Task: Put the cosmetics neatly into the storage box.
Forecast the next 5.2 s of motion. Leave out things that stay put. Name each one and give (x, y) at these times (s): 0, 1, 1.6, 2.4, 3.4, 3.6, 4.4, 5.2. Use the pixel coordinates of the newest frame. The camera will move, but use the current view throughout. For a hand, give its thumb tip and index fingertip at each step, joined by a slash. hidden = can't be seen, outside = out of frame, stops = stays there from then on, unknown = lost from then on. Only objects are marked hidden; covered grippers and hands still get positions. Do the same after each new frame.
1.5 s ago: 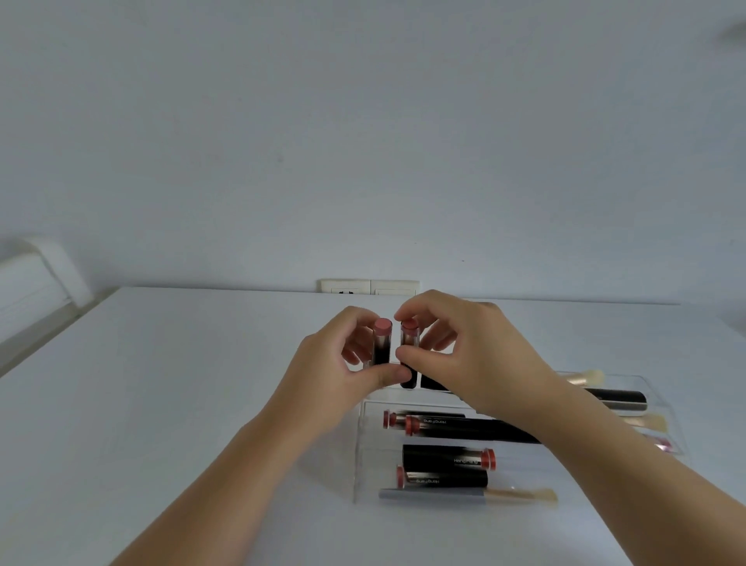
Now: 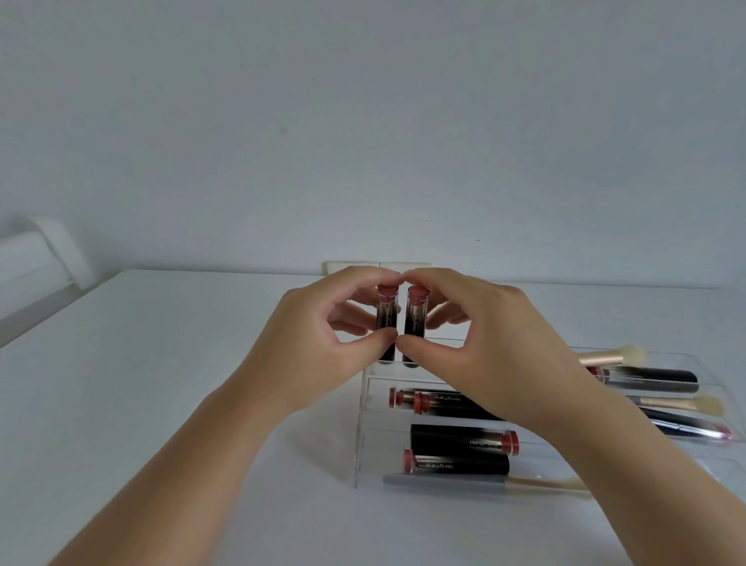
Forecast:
black lipstick with pink cap: hidden (473, 360) (473, 360) (488, 356) (506, 335) (506, 341) (445, 319) (440, 323)
left hand: (390, 333)/(407, 276) (408, 340)/(400, 272) (429, 342)/(425, 320) (427, 344)/(425, 326) (428, 343)/(424, 324) (428, 345)/(427, 324) (429, 346)/(426, 319) (428, 346)/(428, 315)
right hand: (396, 336)/(394, 279) (455, 313)/(442, 278) (441, 355)/(449, 349) (456, 348)/(437, 353) (534, 329)/(508, 317) (532, 347)/(499, 347) (440, 353)/(427, 330) (431, 350)/(419, 333)

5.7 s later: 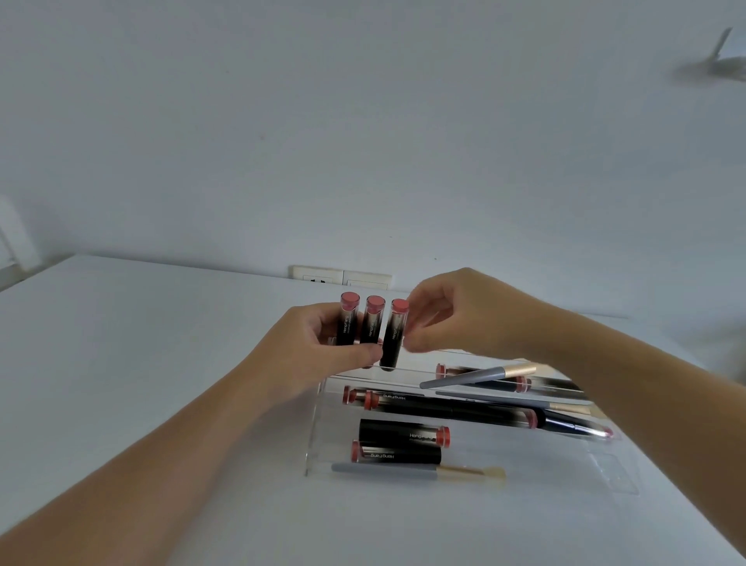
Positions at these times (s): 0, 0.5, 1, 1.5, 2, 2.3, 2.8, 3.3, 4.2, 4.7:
black lipstick with pink cap: (476, 378) (476, 378) (489, 369) (435, 337) (420, 336) stops
gray-handled makeup brush: (484, 375) (484, 375) (484, 375) (484, 375) (484, 375) (484, 375) (484, 375) (484, 375) (554, 402) (533, 378)
left hand: (383, 351)/(383, 325) (384, 359)/(385, 337) (384, 360)/(382, 342) (384, 360)/(385, 338) (384, 361)/(388, 335) (384, 360)/(387, 336) (384, 360)/(387, 335) (385, 362)/(384, 339) stops
right hand: (401, 346)/(398, 328) (446, 367)/(416, 368) (449, 362)/(437, 365) (444, 315)/(428, 292) (426, 329)/(401, 306) (423, 342)/(400, 306) (415, 347)/(394, 297) (488, 344)/(475, 355) (515, 364)/(497, 373) (522, 390)/(511, 379)

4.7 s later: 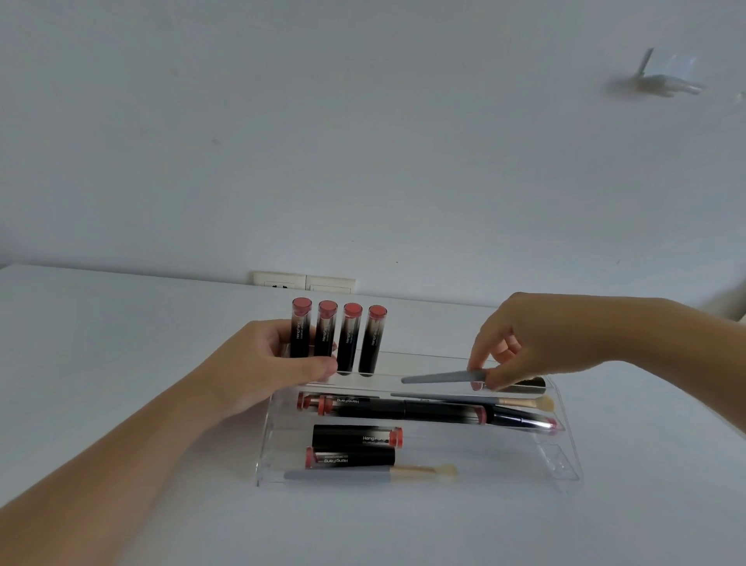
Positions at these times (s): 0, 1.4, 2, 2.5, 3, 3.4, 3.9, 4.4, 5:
black lipstick with pink cap: (511, 384) (423, 344) (409, 341) (440, 347) (369, 355) (292, 372) (299, 385) (293, 383) (277, 374)
gray-handled makeup brush: (472, 376) (469, 294) (460, 312) (493, 306) (475, 316) (469, 345) (466, 381) stops
left hand: (338, 365)/(341, 348) (341, 368)/(341, 346) (341, 361)/(340, 335) (286, 345)/(262, 325) (373, 382)/(370, 330) (298, 392)/(299, 367) (302, 403)/(300, 373) (298, 394)/(295, 376) (291, 389)/(261, 312)
right hand: (472, 387)/(463, 377) (420, 328)/(421, 313) (411, 331)/(412, 310) (428, 333)/(423, 293) (414, 328)/(417, 301) (460, 345)/(461, 354) (478, 353)/(468, 358) (436, 375)/(421, 386) (320, 403)/(294, 394)

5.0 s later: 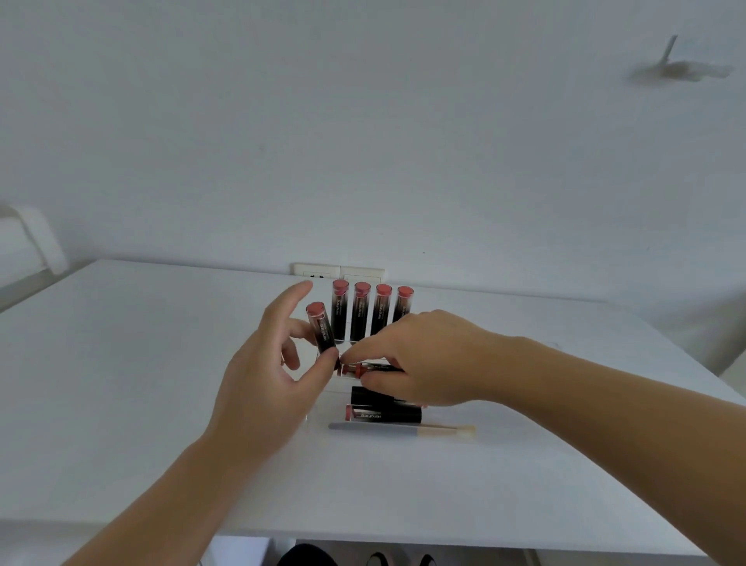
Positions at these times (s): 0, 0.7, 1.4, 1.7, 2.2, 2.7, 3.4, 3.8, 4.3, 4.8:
black lipstick with coral cap: (375, 368) (386, 367) (388, 350) (354, 345) stops
black lipstick with red cap: (393, 375) (393, 375) (393, 375) (393, 375) (393, 375) (393, 375) (388, 378) (390, 371) (387, 373) (393, 358)
left hand: (333, 356)/(308, 289) (329, 364)/(331, 309) (332, 367)/(340, 319) (329, 367)/(339, 317) stops
right hand: (357, 367)/(335, 361) (354, 362)/(337, 358) (377, 339)/(368, 333) (357, 335)/(355, 322) (354, 344)/(343, 309) (371, 359)/(376, 370) (369, 366)/(380, 374) (375, 357)/(380, 363) (370, 369)/(372, 365) (378, 361)/(377, 341)

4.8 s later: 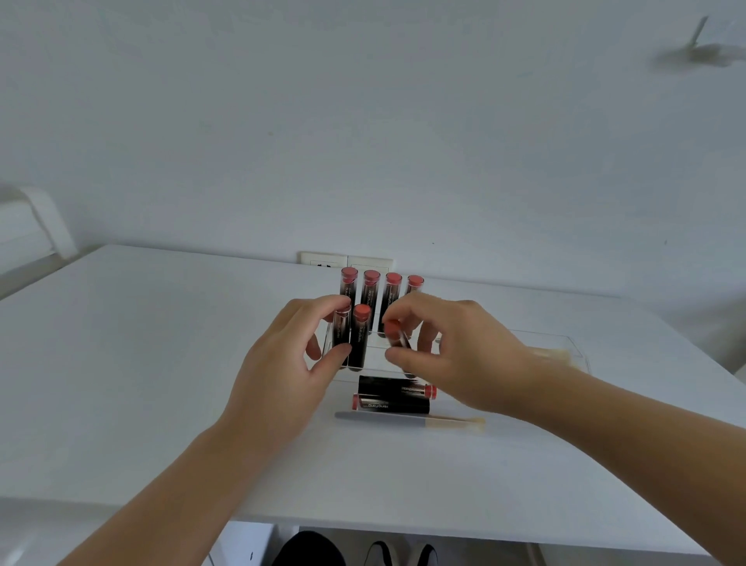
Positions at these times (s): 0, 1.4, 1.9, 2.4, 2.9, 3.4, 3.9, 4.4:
black lipstick with red cap: (402, 348) (390, 344) (387, 343) stops
right hand: (386, 350)/(386, 330) (380, 343)/(402, 318) (381, 329)/(391, 323) (399, 333)/(383, 321) (386, 329)/(384, 321) (380, 326)/(379, 304) (362, 311)/(361, 302) (365, 307)/(356, 311)

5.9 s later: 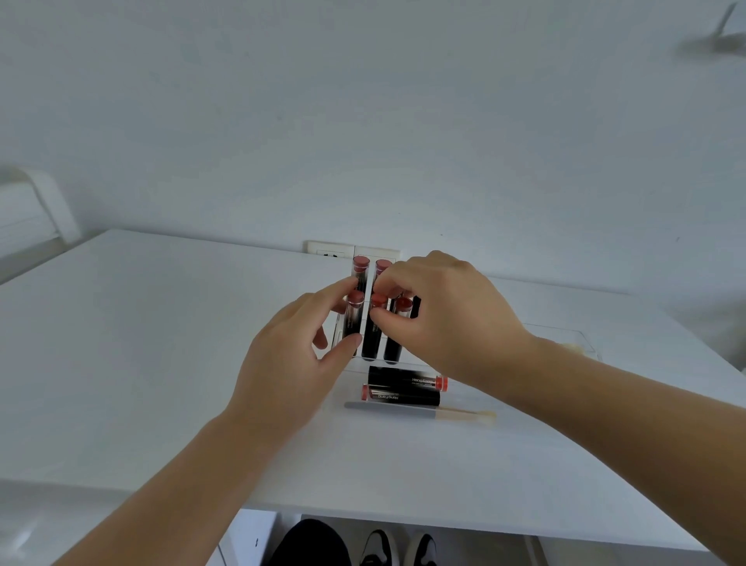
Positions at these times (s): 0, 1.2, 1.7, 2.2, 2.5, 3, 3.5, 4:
black lipstick with pink cap: hidden hidden (486, 364) (486, 364) (494, 355) (509, 348) (509, 309) (528, 288)
left hand: (351, 340)/(352, 278) (373, 355)/(339, 288) stops
right hand: (379, 301)/(378, 300) (404, 300)/(399, 306) (440, 292)/(435, 302) (458, 366)/(426, 349) (461, 358)/(452, 340) (513, 352)/(514, 329) (518, 311)/(507, 320) (525, 279)/(499, 304)

